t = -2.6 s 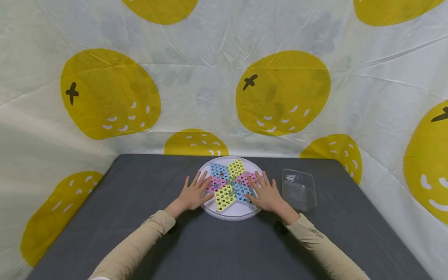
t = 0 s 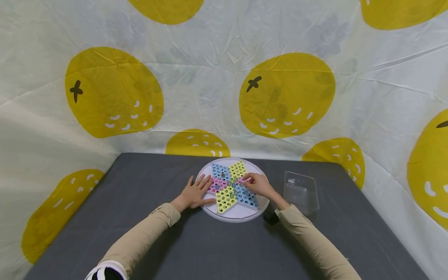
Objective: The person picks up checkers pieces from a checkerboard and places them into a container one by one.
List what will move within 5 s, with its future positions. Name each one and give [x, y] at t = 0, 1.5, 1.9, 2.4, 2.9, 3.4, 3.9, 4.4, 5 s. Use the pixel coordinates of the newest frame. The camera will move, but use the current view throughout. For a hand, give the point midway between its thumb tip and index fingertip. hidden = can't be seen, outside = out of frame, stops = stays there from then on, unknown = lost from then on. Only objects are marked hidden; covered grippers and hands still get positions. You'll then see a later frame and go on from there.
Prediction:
small glass marble: [238, 183] [238, 183] [239, 183] [241, 183] [245, 183] [251, 181] [260, 182] [272, 181] [282, 183]
right hand: [248, 183] [245, 186] [245, 186] [247, 186] [251, 186] [257, 183] [266, 183] [278, 182] [288, 184]

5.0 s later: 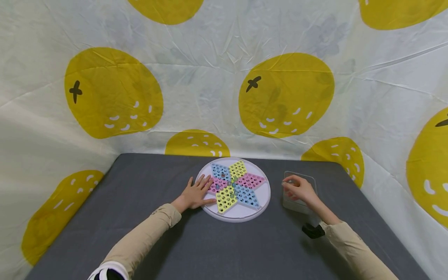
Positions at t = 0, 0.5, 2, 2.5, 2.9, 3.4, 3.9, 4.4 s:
small glass marble: [282, 183] [290, 183] [290, 183] hidden hidden hidden [293, 206] [293, 206]
right hand: [288, 183] [296, 185] [296, 185] [289, 183] [279, 181] [268, 183] [257, 188] [245, 191]

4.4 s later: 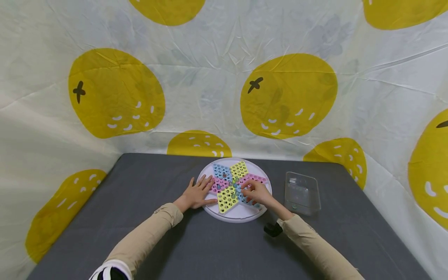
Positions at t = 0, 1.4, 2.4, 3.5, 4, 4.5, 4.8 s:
small glass marble: [237, 193] [236, 193] [238, 192] [248, 189] [260, 189] [277, 185] [289, 184]
right hand: [246, 192] [240, 195] [243, 193] [253, 191] [265, 190] [282, 187] [295, 185]

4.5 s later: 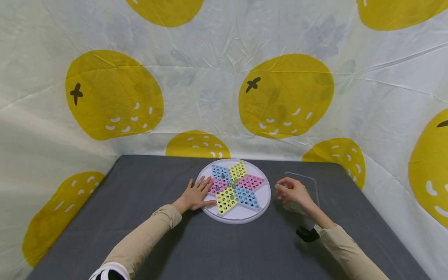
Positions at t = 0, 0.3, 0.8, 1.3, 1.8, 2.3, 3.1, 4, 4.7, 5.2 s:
small glass marble: [276, 185] [287, 184] [298, 183] [301, 184] [304, 185] [296, 208] stops
right hand: [281, 186] [293, 184] [305, 183] [308, 183] [310, 187] [310, 188] [309, 187] [299, 185] [282, 186] [270, 189]

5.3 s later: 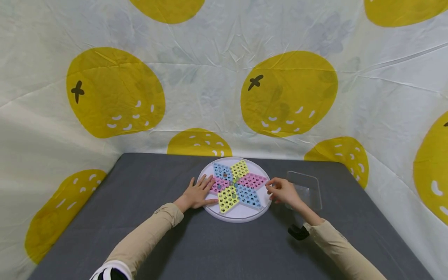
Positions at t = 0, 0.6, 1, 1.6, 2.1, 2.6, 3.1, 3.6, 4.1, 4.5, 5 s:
small glass marble: [233, 194] [233, 194] [233, 194] [233, 194] [233, 194] [233, 195] [233, 195] [235, 193] [236, 193] [241, 193] [246, 193]
right hand: [270, 188] [260, 191] [251, 192] [242, 196] [238, 196] [237, 197] [238, 197] [239, 196] [240, 196] [245, 195] [250, 195]

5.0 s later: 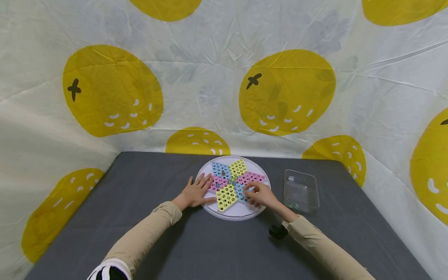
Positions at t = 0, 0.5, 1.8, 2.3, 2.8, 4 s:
small glass marble: [244, 191] [254, 189] [279, 186] [292, 184] [300, 181] [306, 180]
right hand: [248, 193] [258, 192] [285, 188] [298, 185] [306, 182] [311, 180]

